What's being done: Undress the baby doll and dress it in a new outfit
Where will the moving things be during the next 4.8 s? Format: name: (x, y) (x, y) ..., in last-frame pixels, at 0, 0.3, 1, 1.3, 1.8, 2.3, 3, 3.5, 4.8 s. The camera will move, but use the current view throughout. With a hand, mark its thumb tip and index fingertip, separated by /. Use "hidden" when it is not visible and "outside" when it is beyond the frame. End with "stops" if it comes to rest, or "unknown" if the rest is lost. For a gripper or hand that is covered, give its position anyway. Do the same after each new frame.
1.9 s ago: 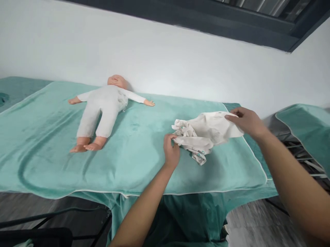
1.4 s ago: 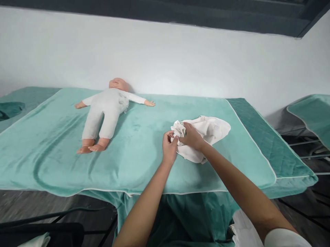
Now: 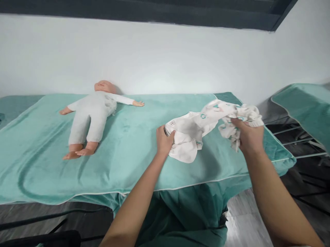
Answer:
baby doll: (94, 109) (94, 109) (94, 109) (94, 109) (94, 109) (94, 109) (94, 109) (89, 107) (161, 121)
white patterned baby shirt: (185, 136) (185, 136) (172, 138) (155, 144) (163, 135) (161, 124) (164, 126) (164, 126) (149, 133)
white patterned baby pants: (235, 118) (227, 138) (229, 142) stops
left hand: (174, 131)/(167, 126) (173, 130)/(171, 128) (176, 112)/(177, 111) (141, 111)/(144, 108) (124, 122)/(124, 121) (129, 110)/(130, 109) (127, 109)/(127, 104) (81, 107)/(92, 115) (142, 122)/(146, 118)
right hand: (232, 120)/(240, 110) (228, 140)/(229, 134) (181, 123)/(175, 115) (174, 115)/(176, 114) (199, 111)/(194, 111) (178, 105)/(178, 103) (147, 111)/(148, 105) unknown

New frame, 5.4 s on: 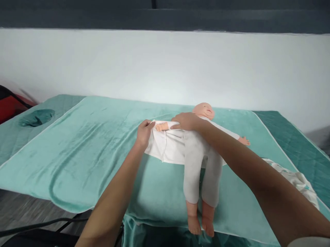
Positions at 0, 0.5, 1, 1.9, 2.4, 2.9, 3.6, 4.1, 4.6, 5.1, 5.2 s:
baby doll: (201, 145) (202, 145) (202, 145) (182, 142) (179, 140) (183, 142) (184, 143) (189, 137) stops
white patterned baby shirt: (175, 145) (180, 145) (183, 145) (189, 140) (203, 140) (206, 140) (193, 138) stops
white patterned baby pants: (296, 183) (296, 183) (296, 183) (296, 183) (296, 183) (296, 183) (296, 183) (296, 183) (279, 194) (225, 216) (215, 218)
left hand: (154, 124)/(154, 127) (171, 120)/(169, 125) (178, 118)/(174, 123) (213, 134)/(217, 131) (203, 126)/(206, 127) (209, 126)/(212, 124) (173, 135)/(174, 136) (173, 135)/(172, 136) (215, 187)/(218, 175) (205, 193)/(209, 185) (186, 195)/(190, 184)
right hand: (172, 127)/(173, 126) (195, 121)/(195, 117) (209, 128)/(209, 123) (230, 140)/(231, 145) (250, 128)/(250, 136) (220, 133)/(220, 133) (201, 146)/(201, 136) (248, 170)/(249, 165) (282, 198)/(289, 191) outside/(241, 212) outside/(236, 224)

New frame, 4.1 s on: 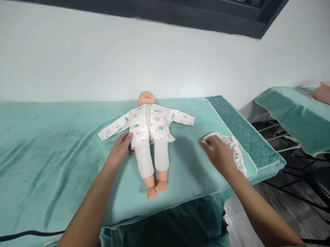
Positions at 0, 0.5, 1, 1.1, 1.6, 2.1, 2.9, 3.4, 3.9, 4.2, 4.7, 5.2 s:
white patterned baby pants: (231, 150) (221, 156) (163, 199) (152, 207) hidden outside (147, 210) (157, 204) (160, 192) (152, 170) (150, 171) (144, 170)
left hand: (133, 133)/(134, 134) (169, 168)/(172, 156) (145, 175)/(147, 167) (124, 184)/(126, 173) unknown
right hand: (199, 145)/(201, 142) (221, 158)/(225, 151) (161, 205)/(160, 179) (157, 222)/(163, 189) unknown

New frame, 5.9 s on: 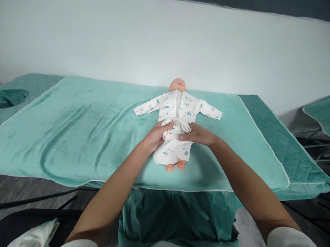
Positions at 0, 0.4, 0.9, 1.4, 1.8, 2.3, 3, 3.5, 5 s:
white patterned baby pants: (173, 143) (177, 152) (181, 172) (174, 173) (167, 161) (169, 144) (173, 146) (173, 147) (178, 132)
left hand: (176, 124)/(180, 124) (175, 150)/(175, 150) (169, 178)/(171, 174) (163, 170)/(164, 170) (156, 150)/(155, 150) (159, 126)/(161, 123) (158, 111)/(157, 113) (169, 131)/(168, 131) (165, 111)/(164, 109)
right hand: (177, 137)/(173, 134) (175, 140)/(176, 138) (175, 148)/(176, 148) (176, 158)/(178, 155) (175, 151)/(176, 149) (175, 137)/(174, 134) (199, 115)/(200, 120) (187, 135)/(189, 137) (194, 108)/(195, 111)

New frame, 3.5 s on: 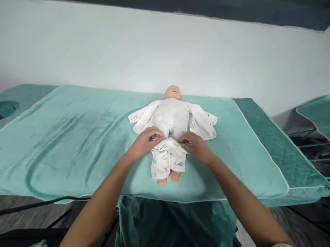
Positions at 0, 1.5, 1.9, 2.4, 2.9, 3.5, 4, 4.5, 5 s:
white patterned baby pants: (168, 156) (174, 139) (173, 140) (171, 139) (174, 145) (172, 143) (172, 143) (173, 142) (173, 135)
left hand: (163, 140)/(162, 140) (159, 119)/(159, 116) (161, 113)/(161, 111) (160, 115)/(162, 112) (165, 122)/(166, 119) (158, 116)/(158, 115) (163, 115)/(162, 112) (165, 109)/(163, 112) (163, 97)/(162, 99)
right hand: (182, 143)/(184, 145) (189, 113)/(190, 117) (187, 116)/(187, 117) (186, 114)/(184, 113) (184, 119)/(182, 117) (186, 116)/(184, 116) (184, 114)/(184, 112) (178, 113)/(180, 110) (182, 98)/(186, 104)

